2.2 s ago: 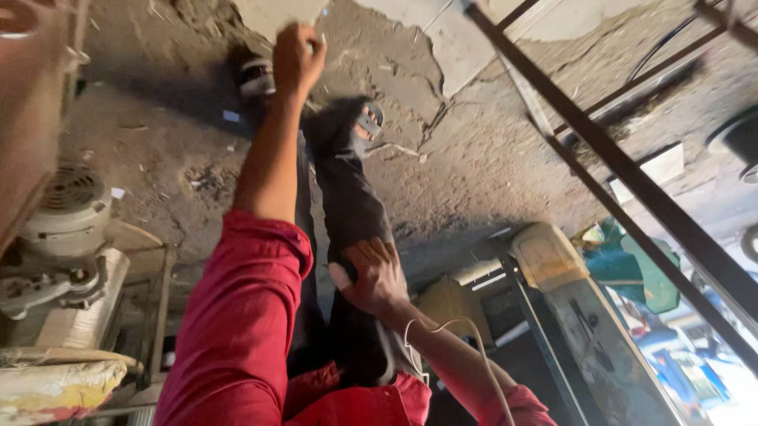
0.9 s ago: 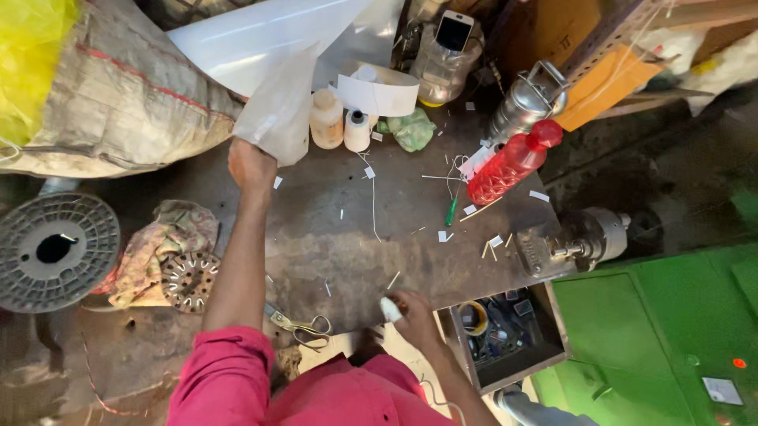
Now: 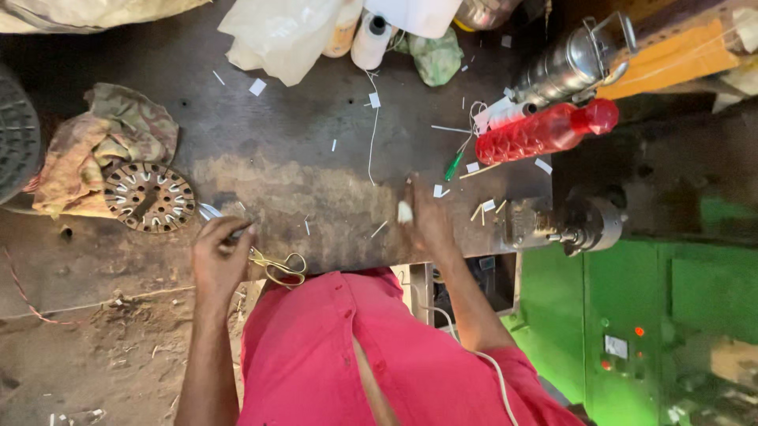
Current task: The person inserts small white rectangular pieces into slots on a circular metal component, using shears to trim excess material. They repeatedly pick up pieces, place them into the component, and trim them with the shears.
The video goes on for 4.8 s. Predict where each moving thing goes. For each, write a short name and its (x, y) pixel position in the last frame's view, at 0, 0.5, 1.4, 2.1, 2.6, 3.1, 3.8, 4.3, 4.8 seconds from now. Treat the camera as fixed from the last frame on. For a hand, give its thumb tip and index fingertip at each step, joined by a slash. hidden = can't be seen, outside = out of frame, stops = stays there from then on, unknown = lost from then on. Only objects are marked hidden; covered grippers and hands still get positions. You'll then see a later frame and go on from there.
small white rectangular insulation piece: (374, 99) (374, 99) (278, 104) (309, 180) (350, 272) (322, 253) (311, 235) (274, 105) hidden
small white rectangular insulation piece: hidden hidden (253, 227) (258, 233) (288, 241) (319, 253) (317, 248) (286, 123) hidden
left hand: (251, 230)/(248, 221) (327, 233)/(329, 221) (247, 225)/(246, 223) (252, 232)/(252, 231) (282, 238)/(281, 237) (311, 248)/(314, 246) (310, 241)/(312, 239) (277, 116)/(275, 117) (255, 84)/(254, 80)
right hand: (409, 223)/(419, 173) (396, 277)/(399, 262) (281, 142)/(285, 108) (319, 228)/(313, 193) (352, 301)/(346, 282) (340, 259)/(347, 247) (329, 243)/(328, 235) (355, 237)/(352, 231) (353, 239)/(348, 235)

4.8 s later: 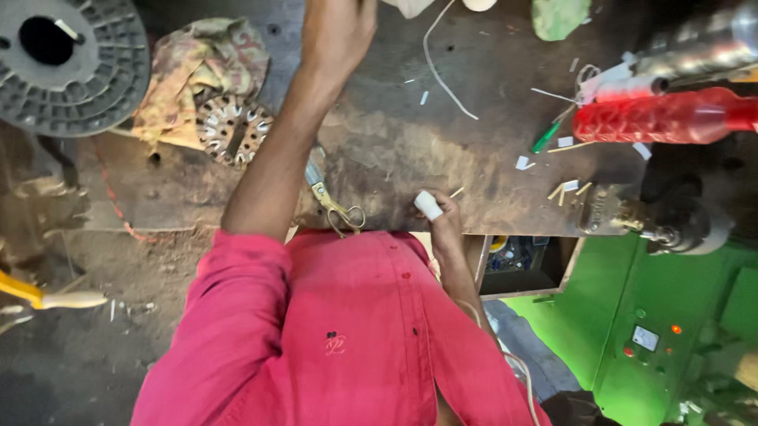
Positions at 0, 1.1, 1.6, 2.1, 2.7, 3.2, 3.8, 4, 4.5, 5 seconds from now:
large shears with brass handles: (320, 189) (334, 208) (364, 255) (352, 274) (358, 291) (389, 306) (393, 311) (393, 306) (390, 329) (404, 343)
left hand: (353, 15)/(352, 10) (357, 229)/(338, 213) (377, 276)/(355, 273) (374, 270)/(337, 259) (418, 277)/(365, 265) (442, 286)/(379, 275) (446, 285)/(387, 275) (446, 284)/(389, 270) (454, 299)/(387, 281) (474, 314)/(407, 284)
right hand: (420, 198)/(414, 193) (350, 155)/(332, 157) (373, 207)/(340, 189) (367, 248)/(324, 219) (383, 216)/(342, 213) (386, 216)/(361, 203) (409, 235)/(373, 221) (415, 237)/(375, 224) (389, 229)/(368, 205) (392, 266)/(390, 237)

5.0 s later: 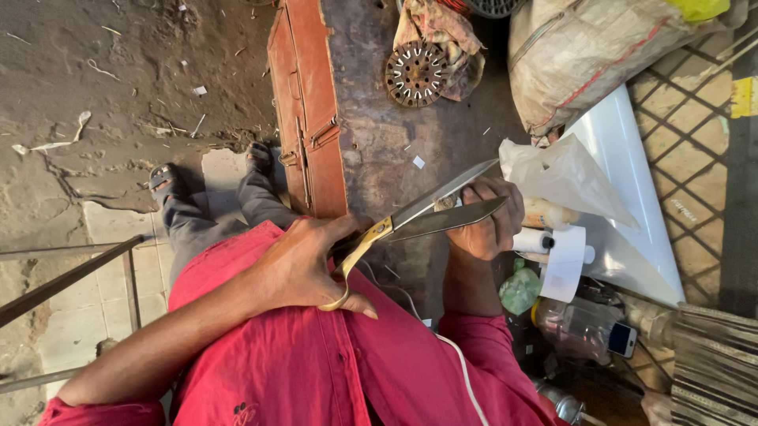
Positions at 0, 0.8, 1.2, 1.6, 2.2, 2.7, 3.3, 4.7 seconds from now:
large shears with brass handles: (386, 226) (390, 229) (390, 233) (388, 234) (380, 229) (383, 230) (386, 230) (286, 181)
left hand: (369, 316)/(364, 239) (378, 318)/(376, 236) (375, 312)/(377, 246) (370, 312)/(377, 257) (370, 321)/(372, 216) (371, 309)/(368, 222) (371, 310)/(370, 227) (307, 180)/(310, 158)
right hand: (446, 197)/(468, 190) (448, 199)/(467, 195) (443, 207)/(466, 192) (445, 195)/(465, 184) (444, 215)/(436, 202) (437, 230)/(424, 217) (442, 226)/(414, 208) (434, 182)/(417, 124)

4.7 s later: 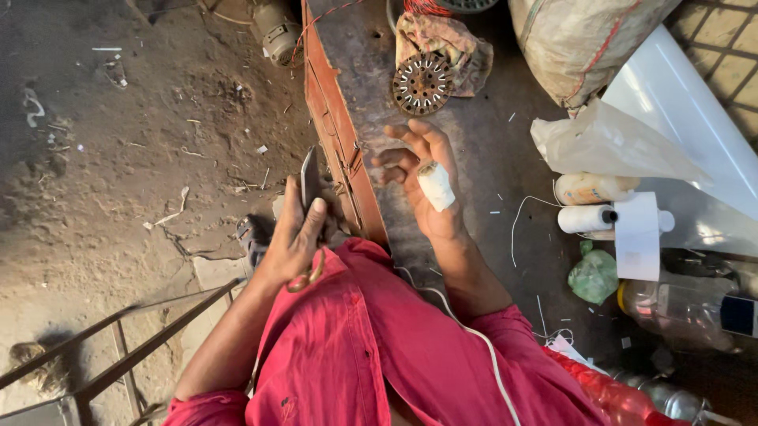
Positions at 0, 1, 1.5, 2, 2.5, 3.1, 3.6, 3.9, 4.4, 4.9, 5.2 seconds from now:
large shears with brass handles: (310, 207) (334, 290) (338, 287) (339, 290) (335, 293) (336, 294) (341, 294) (340, 291) (318, 278) (322, 279) (328, 281)
left hand: (326, 202)/(328, 184) (352, 281)/(355, 274) (364, 298)/(360, 277) (370, 302)/(367, 278) (373, 307)/(365, 274) (371, 300)/(366, 276) (359, 294)/(364, 277) (352, 282)/(356, 270) (351, 314)/(346, 264) (354, 279)/(350, 268) (352, 274)/(347, 269)
right hand: (427, 179)/(407, 131) (383, 263)/(366, 252) (389, 272)/(372, 247) (377, 271)/(369, 245) (374, 275)/(365, 249) (374, 279)/(363, 252) (376, 280)/(363, 252) (381, 280)/(368, 258) (376, 271)/(369, 258) (370, 283)/(370, 274) (370, 285)/(367, 280)

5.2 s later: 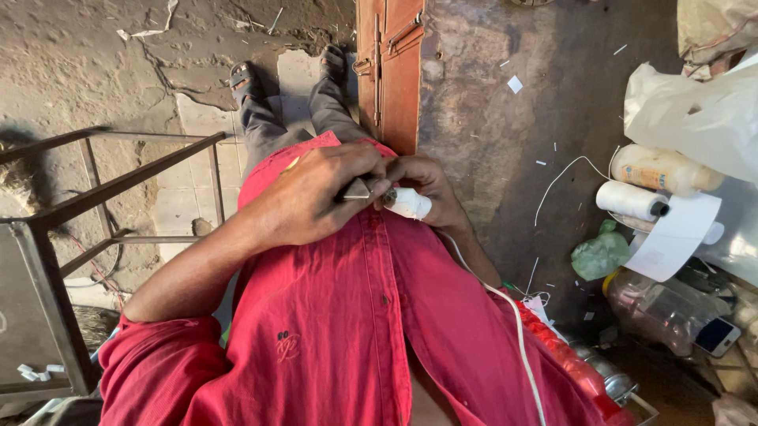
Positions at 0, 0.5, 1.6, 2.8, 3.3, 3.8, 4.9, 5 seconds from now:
large shears with brass handles: (349, 189) (351, 189) (332, 193) (331, 198) (335, 192) (337, 193) (334, 177) (334, 177)
left hand: (381, 192)/(376, 182) (390, 191)/(375, 191) (376, 203)/(383, 177) (376, 192)/(379, 178) (377, 187)/(382, 176) (377, 196)/(381, 187) (369, 213)/(381, 188) (367, 211)/(380, 188)
right hand: (389, 203)/(387, 195) (390, 198)/(382, 189) (393, 199)/(387, 192) (387, 176)/(383, 170) (382, 187)/(381, 175) (376, 194)/(386, 176) (366, 203)/(385, 175) (367, 203)/(384, 174)

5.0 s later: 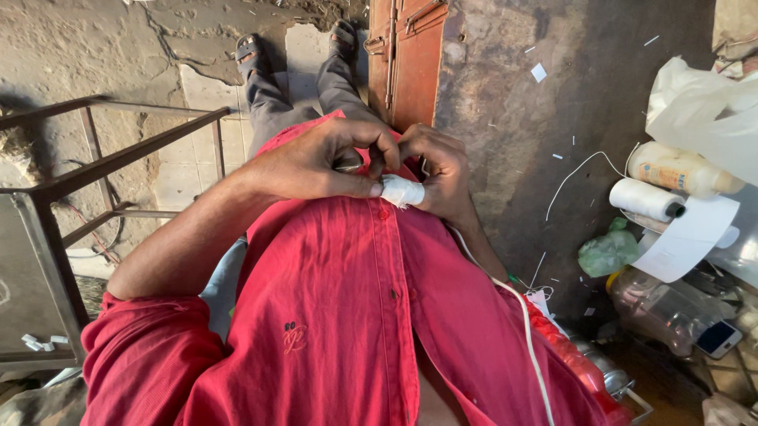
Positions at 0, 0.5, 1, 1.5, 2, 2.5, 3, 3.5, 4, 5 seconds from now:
large shears with brass handles: (345, 161) (346, 161) (338, 149) (417, 110) (547, 193) (555, 192) stops
round slotted metal stator core: hidden hidden hidden outside outside outside (432, 125) (449, 88) (443, 85) (461, 89)
small white rectangular insulation piece: (539, 72) (539, 72) (539, 72) (539, 72) (539, 72) (539, 72) (539, 72) (539, 72) (534, 75) (505, 122)
left hand: (378, 198)/(393, 175) (377, 196)/(395, 176) (368, 174)/(387, 151) outside/(448, 16) (380, 78)/(386, 72) (374, 99)/(377, 89) (411, 156)/(434, 121) (477, 78)/(482, 59) (477, 75)/(480, 71) (485, 69)/(487, 59)
right hand: (377, 190)/(396, 160) (377, 188)/(400, 161) (379, 179)/(402, 158) (383, 166)/(392, 128) (527, 189)/(533, 211) outside (511, 58)/(477, 85) (495, 100)/(519, 77) (480, 117)/(521, 83) (487, 134)/(498, 124)

